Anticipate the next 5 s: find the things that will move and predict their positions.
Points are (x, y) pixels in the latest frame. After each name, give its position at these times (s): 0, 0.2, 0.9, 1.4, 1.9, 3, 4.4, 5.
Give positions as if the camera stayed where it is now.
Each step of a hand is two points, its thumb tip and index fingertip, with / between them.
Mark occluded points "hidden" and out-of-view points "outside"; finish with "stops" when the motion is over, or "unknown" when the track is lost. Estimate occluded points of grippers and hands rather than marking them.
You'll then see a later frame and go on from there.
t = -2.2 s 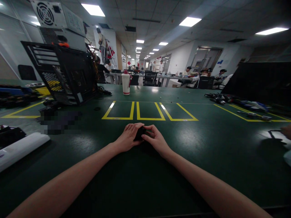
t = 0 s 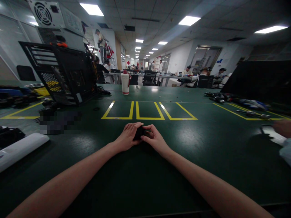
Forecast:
small black device body: (138, 133) (138, 133) (138, 133) (138, 133) (138, 131) (159, 129) (18, 182) (32, 173)
small round black cap: hidden hidden (147, 132) (147, 132) (150, 133) (174, 135) hidden hidden
left hand: (141, 140)/(144, 125) (141, 140)/(144, 125) (141, 140)/(144, 125) (141, 140)/(144, 125) (141, 138)/(142, 124) (162, 136)/(161, 126) (31, 181)/(42, 167) unknown
right hand: (143, 138)/(144, 129) (143, 137)/(144, 127) (144, 137)/(143, 125) (144, 136)/(144, 126) (146, 136)/(147, 128) (169, 139)/(170, 128) (169, 136)/(166, 133) (169, 137)/(167, 134)

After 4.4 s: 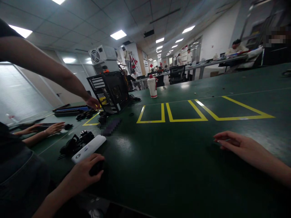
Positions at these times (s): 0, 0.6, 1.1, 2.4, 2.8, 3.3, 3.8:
small black device body: (97, 168) (102, 164) (106, 160) (174, 139) stops
right hand: (219, 143)/(214, 139) (220, 143)/(216, 140) (216, 142)/(211, 140) (177, 139)/(176, 132) (177, 144)/(177, 136) (178, 144)/(177, 134) (177, 140)/(177, 134)

